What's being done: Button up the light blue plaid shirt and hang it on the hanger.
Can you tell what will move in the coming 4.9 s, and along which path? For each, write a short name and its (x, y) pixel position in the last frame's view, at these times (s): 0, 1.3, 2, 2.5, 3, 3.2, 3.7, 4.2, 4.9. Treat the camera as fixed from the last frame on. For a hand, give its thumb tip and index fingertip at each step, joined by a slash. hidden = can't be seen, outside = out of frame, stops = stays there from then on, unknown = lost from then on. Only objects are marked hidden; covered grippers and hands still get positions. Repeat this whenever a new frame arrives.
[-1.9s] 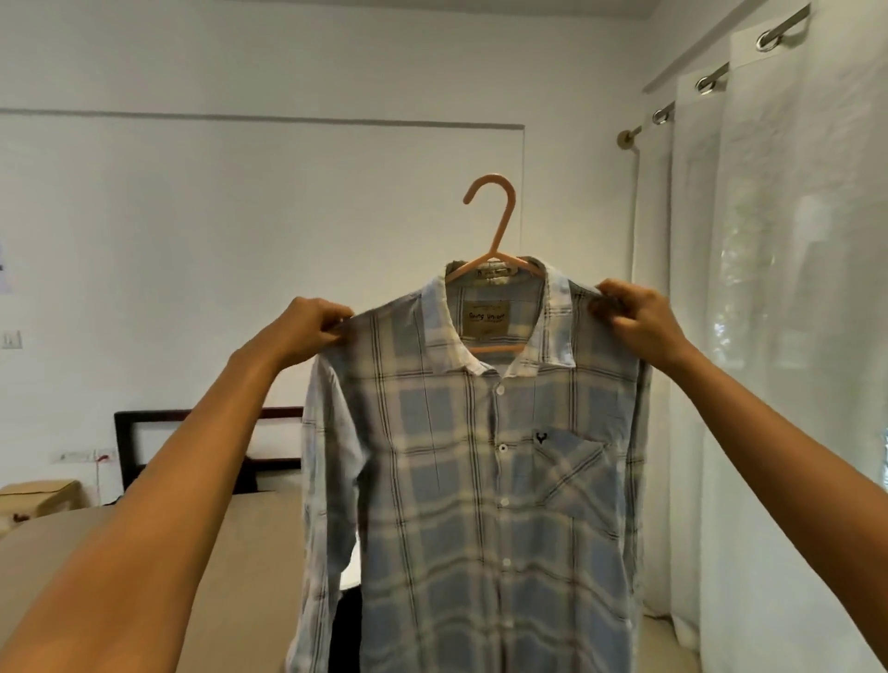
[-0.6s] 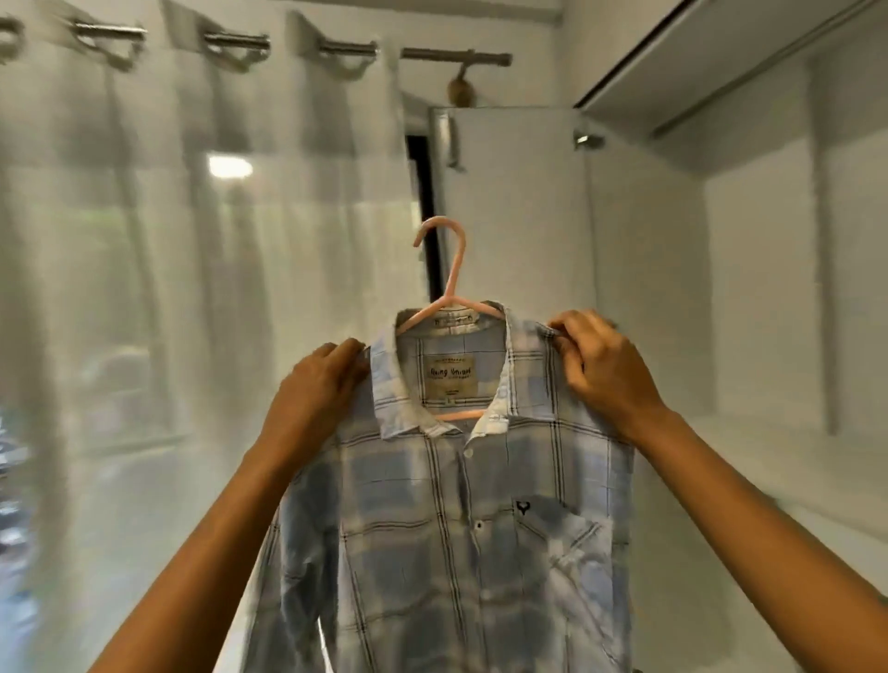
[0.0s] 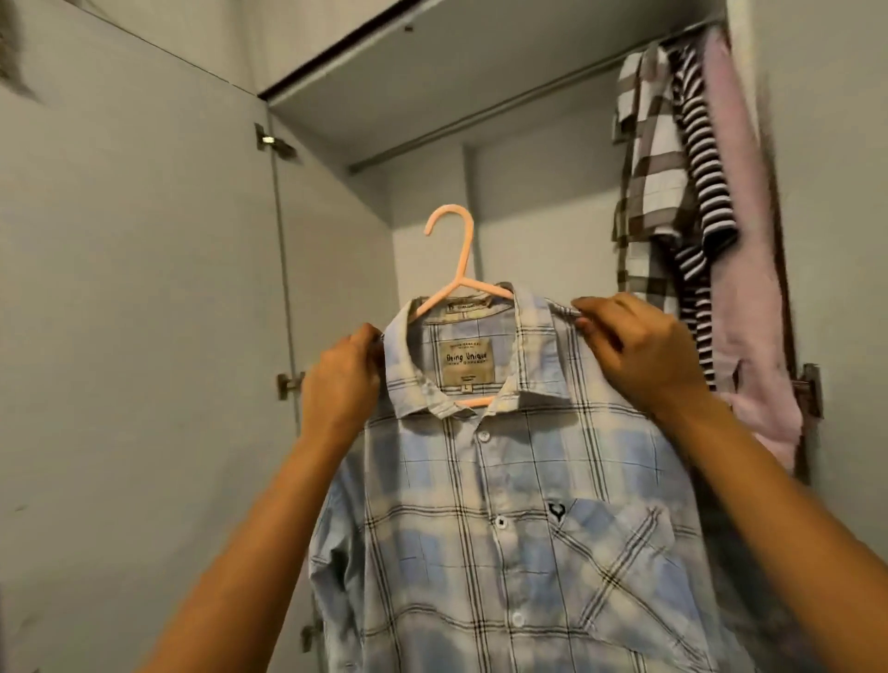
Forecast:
light blue plaid shirt on a peach hanger: (502, 513) (593, 264) (644, 278) (636, 262) (642, 251) (643, 255) (607, 287) hidden hidden
left hand: (368, 349)/(371, 342) (534, 228)/(529, 214) (541, 231)/(540, 224) (538, 235)/(537, 228) (538, 235)/(539, 232) (545, 244)/(546, 242) (592, 271)/(596, 265) (754, 369)/(756, 362) unknown
right hand: (580, 317)/(578, 300) (640, 120)/(646, 109) (637, 131)/(642, 123) (637, 103)/(645, 91) (635, 90)/(643, 77) (640, 98)/(644, 78) (604, 228)/(609, 216) (773, 403)/(798, 387) unknown

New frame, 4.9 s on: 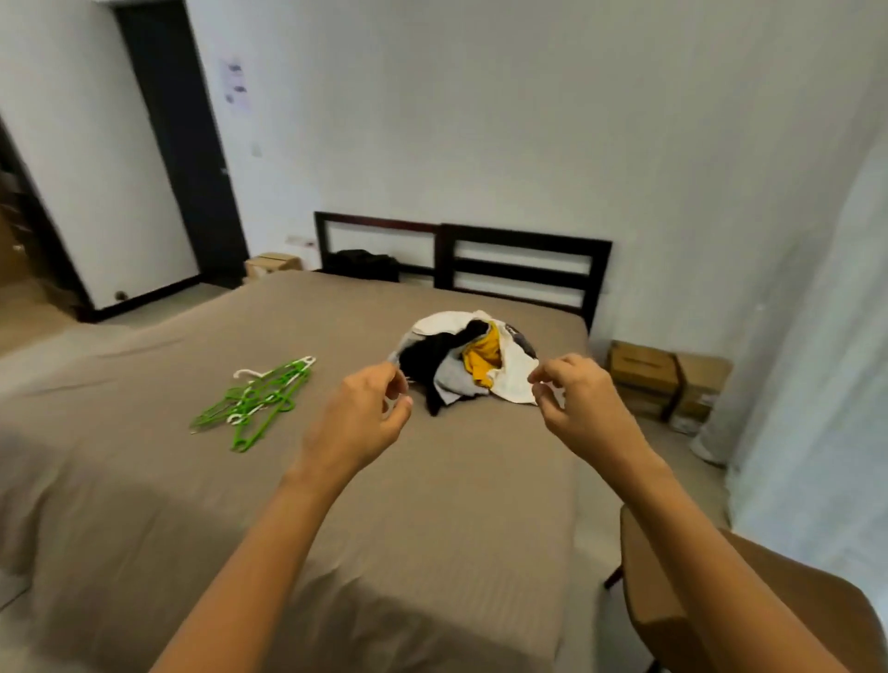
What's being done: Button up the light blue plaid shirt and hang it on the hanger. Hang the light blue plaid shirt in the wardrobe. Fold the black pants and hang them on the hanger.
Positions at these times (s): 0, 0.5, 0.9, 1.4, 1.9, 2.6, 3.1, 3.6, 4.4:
black pants: (429, 359) (429, 359) (429, 359) (429, 359) (441, 343) (443, 301) (433, 326) (411, 345) (415, 319)
left hand: (408, 398)/(401, 393) (375, 357)/(374, 352) (371, 354)/(371, 352) (370, 390)/(372, 380) (420, 343)/(408, 322) (384, 268)/(387, 267) (353, 282)/(364, 278) (390, 249)/(388, 241) (383, 228)/(391, 215)
right hand: (536, 382)/(530, 377) (459, 374)/(458, 374) (425, 354)/(427, 354) (426, 383)/(427, 359) (419, 330)/(416, 324) (462, 239)/(464, 239) (440, 236)/(439, 246) (423, 263)/(416, 262) (401, 279)/(419, 267)

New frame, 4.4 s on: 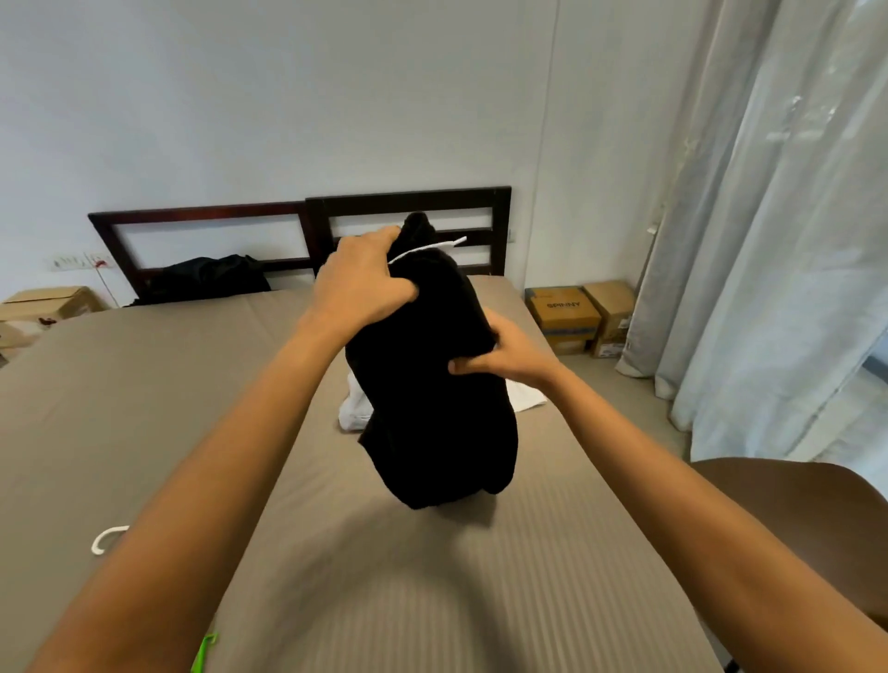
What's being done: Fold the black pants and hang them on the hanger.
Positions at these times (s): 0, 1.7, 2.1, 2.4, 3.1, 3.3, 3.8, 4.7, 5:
black pants: (433, 389) (434, 547) (465, 472) (461, 473) (434, 504) (419, 519) (409, 515) (426, 544) (426, 550)
left hand: (412, 283)/(410, 252) (364, 413)/(365, 410) (312, 463)/(309, 467) (335, 526)/(315, 499) (263, 599)/(259, 589) (321, 604)/(322, 566) (416, 565)/(423, 528) (466, 625)/(480, 584) (505, 581)/(496, 568)
right hand: (452, 359)/(452, 321) (532, 597)/(539, 569) (503, 443)/(489, 410) (524, 560)/(562, 503) (576, 479)/(564, 453) (565, 512)/(578, 492) (577, 472)/(576, 475) (617, 513)/(622, 510) (639, 523)/(642, 524)

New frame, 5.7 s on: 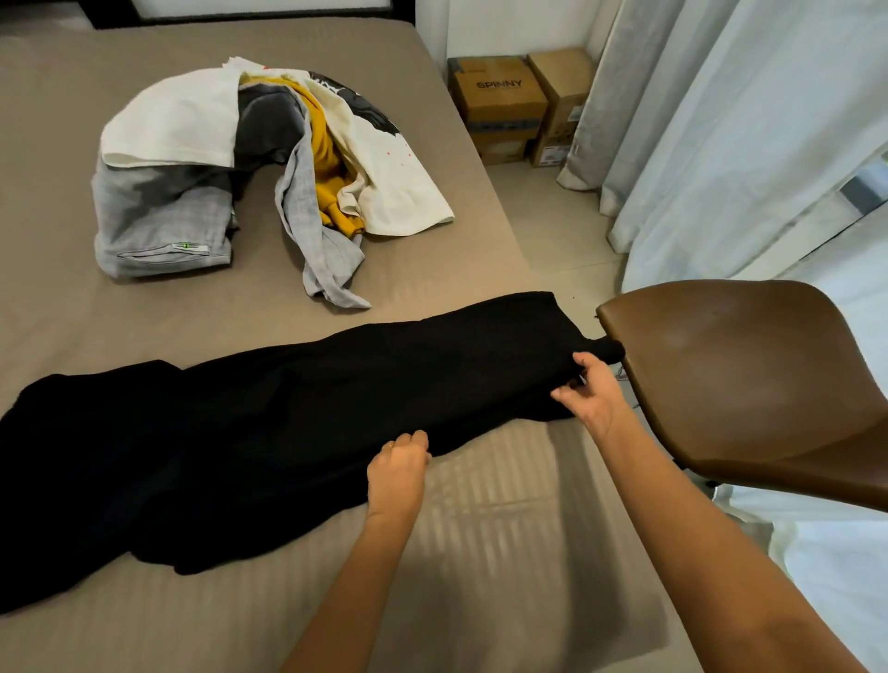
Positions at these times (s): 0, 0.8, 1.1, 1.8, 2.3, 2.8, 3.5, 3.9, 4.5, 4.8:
black pants: (284, 437) (288, 437) (293, 436) (296, 435) (299, 447) (305, 430) (308, 461) (282, 492) (218, 513) (214, 507)
left hand: (434, 483)/(425, 472) (369, 395)/(370, 391) (375, 497)/(395, 450) (368, 529)/(374, 510) (372, 554)/(384, 526) (273, 550)/(278, 524) (275, 599)/(286, 592) (350, 609)/(338, 612) (178, 493)/(182, 495) (66, 531)/(74, 498)
right hand: (564, 355)/(564, 354) (573, 287)/(572, 286) (553, 392)/(562, 395) (585, 352)/(588, 350) (601, 401)/(601, 409) (696, 361)/(699, 359) (647, 413)/(669, 412) (310, 447)/(297, 433) (252, 544)/(225, 521) (398, 495)/(409, 442)

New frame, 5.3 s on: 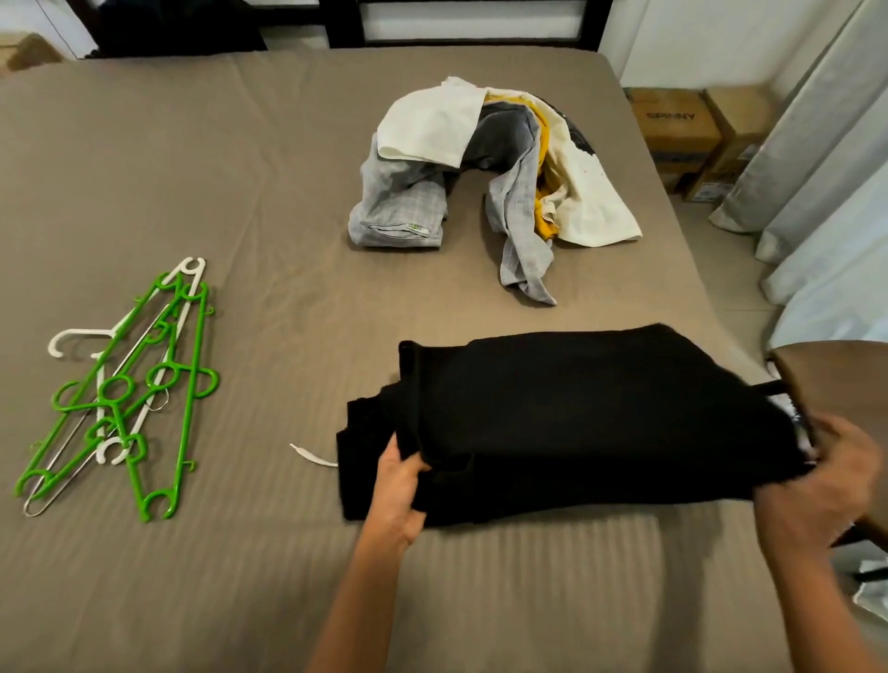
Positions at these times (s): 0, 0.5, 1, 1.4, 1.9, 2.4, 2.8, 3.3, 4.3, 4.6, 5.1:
black pants: (562, 423) (536, 438) (540, 462) (541, 479) (540, 483) (537, 474) (513, 466) (422, 423) (540, 474) (546, 487) (546, 488)
green plastic hanger: (155, 393) (155, 393) (155, 393) (155, 393) (155, 393) (155, 393) (155, 393) (178, 382) (346, 373) (350, 379) (343, 387)
left hand: (441, 456)/(434, 411) (445, 429)/(433, 416) (422, 494)/(409, 452) (427, 492)/(405, 464) (414, 453)/(406, 448) (406, 499)/(375, 481) (338, 518)/(335, 515) (167, 482)/(144, 484) (295, 494)/(300, 489) (311, 507)/(316, 500) (308, 511)/(313, 505)
right hand: (786, 434)/(810, 418) (737, 492)/(743, 459) (723, 542)/(736, 528) (713, 612)/(717, 542) (610, 498)/(612, 447) (356, 413)/(393, 367) (354, 440)/(361, 409) (182, 449)/(183, 431) (385, 486)/(422, 427) (414, 472)/(425, 438) (430, 469)/(453, 451)

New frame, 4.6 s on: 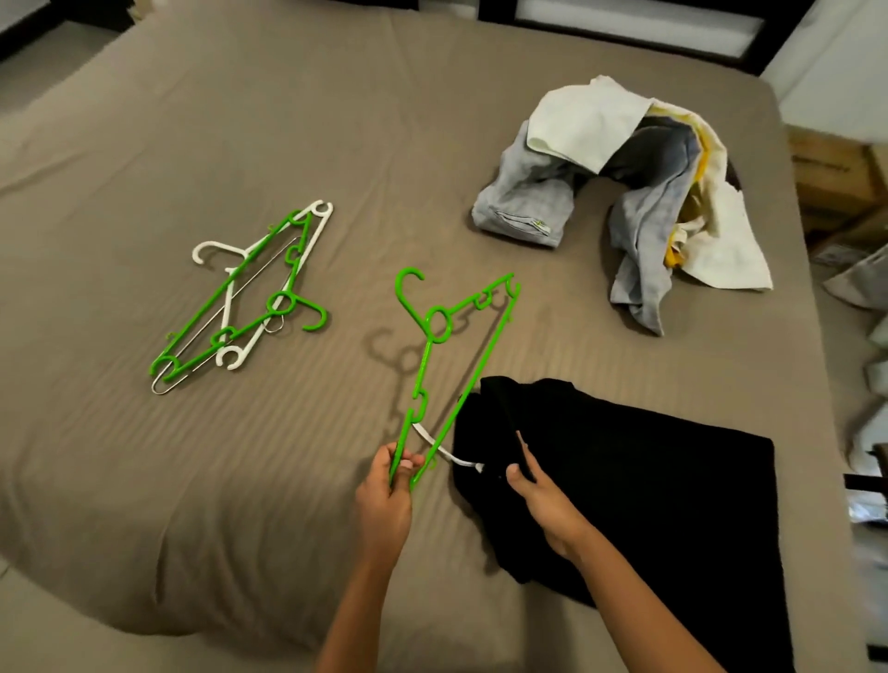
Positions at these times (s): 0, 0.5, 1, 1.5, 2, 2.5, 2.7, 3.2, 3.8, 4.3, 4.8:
black pants: (631, 513) (630, 514) (644, 522) (641, 518) (639, 495) (634, 503) (641, 507) (634, 503) (627, 506) (598, 496) (610, 495)
green plastic hanger: (452, 354) (446, 361) (432, 361) (464, 361) (593, 377) (622, 424) (639, 433) (678, 470) (684, 491) (828, 531) (875, 517)
left hand: (404, 462)/(411, 458) (402, 464)/(407, 461) (389, 468)/(396, 462) (419, 467)/(428, 463) (527, 479)/(541, 479) (579, 536)/(590, 533) (592, 559)/(618, 555) (569, 453)/(525, 452) (563, 422)/(543, 420) (432, 421)/(409, 440) (647, 497)/(632, 450)
right hand: (502, 459)/(514, 431) (519, 462)/(538, 451) (520, 474)/(522, 450) (516, 506)/(518, 480) (653, 427)/(655, 411) (582, 401)/(556, 417) (570, 417)/(550, 424) (660, 492)/(658, 476) (679, 524)/(667, 512) (827, 577)/(817, 585) (881, 577)/(869, 561)

